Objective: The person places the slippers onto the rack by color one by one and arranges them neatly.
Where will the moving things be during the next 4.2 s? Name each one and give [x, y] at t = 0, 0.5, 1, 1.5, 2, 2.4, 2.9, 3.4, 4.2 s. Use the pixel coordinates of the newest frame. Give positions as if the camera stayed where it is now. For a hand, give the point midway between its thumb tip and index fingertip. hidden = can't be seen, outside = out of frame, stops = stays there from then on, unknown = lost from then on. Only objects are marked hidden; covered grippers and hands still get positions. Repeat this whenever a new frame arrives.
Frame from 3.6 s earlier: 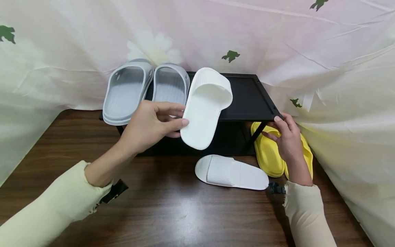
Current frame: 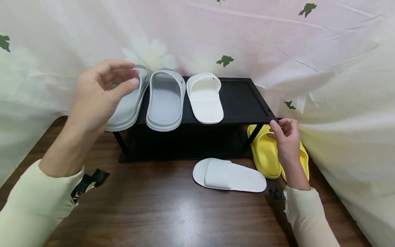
white slipper: [229, 176] [229, 176] [229, 176] [229, 176] [229, 176] [231, 177] [231, 175] [229, 174] [231, 168]
left hand: [139, 72] [102, 80] [93, 101] [102, 114] [104, 116] stops
right hand: [280, 123] [268, 133] [255, 138] [242, 148] [233, 163] [234, 167] [236, 163] [234, 163] [238, 157]

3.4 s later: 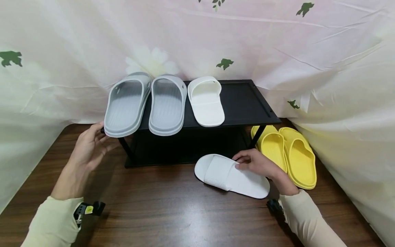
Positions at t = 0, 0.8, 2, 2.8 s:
white slipper: [232, 176] [234, 170] [245, 150] [247, 130]
right hand: [237, 165] [241, 158] [266, 143] [272, 125]

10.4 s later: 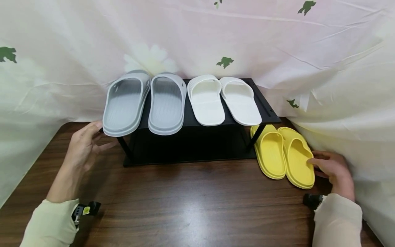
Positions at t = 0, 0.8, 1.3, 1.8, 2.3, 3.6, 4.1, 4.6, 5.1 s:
yellow slipper: [297, 157] [299, 149] [299, 143] [299, 137] [301, 130] [299, 115] [289, 111] [277, 110] [268, 110]
right hand: [316, 158] [318, 152] [321, 144] [320, 137] [324, 131] [328, 114] [318, 108] [307, 104] [298, 105]

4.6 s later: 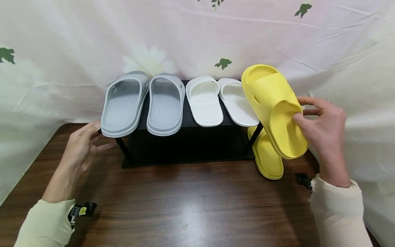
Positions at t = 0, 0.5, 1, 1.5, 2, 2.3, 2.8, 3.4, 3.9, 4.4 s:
yellow slipper: [275, 111] [265, 111] [248, 117] [236, 124] [228, 130] [221, 140] [216, 149] [212, 158] [212, 158] [219, 158]
right hand: [304, 105] [294, 106] [277, 112] [263, 119] [255, 126] [245, 134] [238, 142] [229, 148] [228, 148] [233, 151]

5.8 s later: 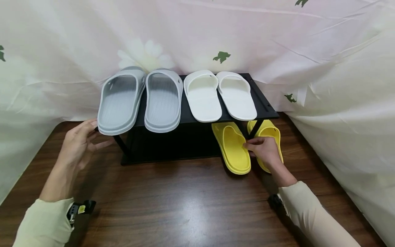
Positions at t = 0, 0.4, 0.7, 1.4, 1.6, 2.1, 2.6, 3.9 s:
right hand: [249, 145] [249, 142] [248, 141] [251, 141] [255, 141] [275, 140] [285, 147] unknown

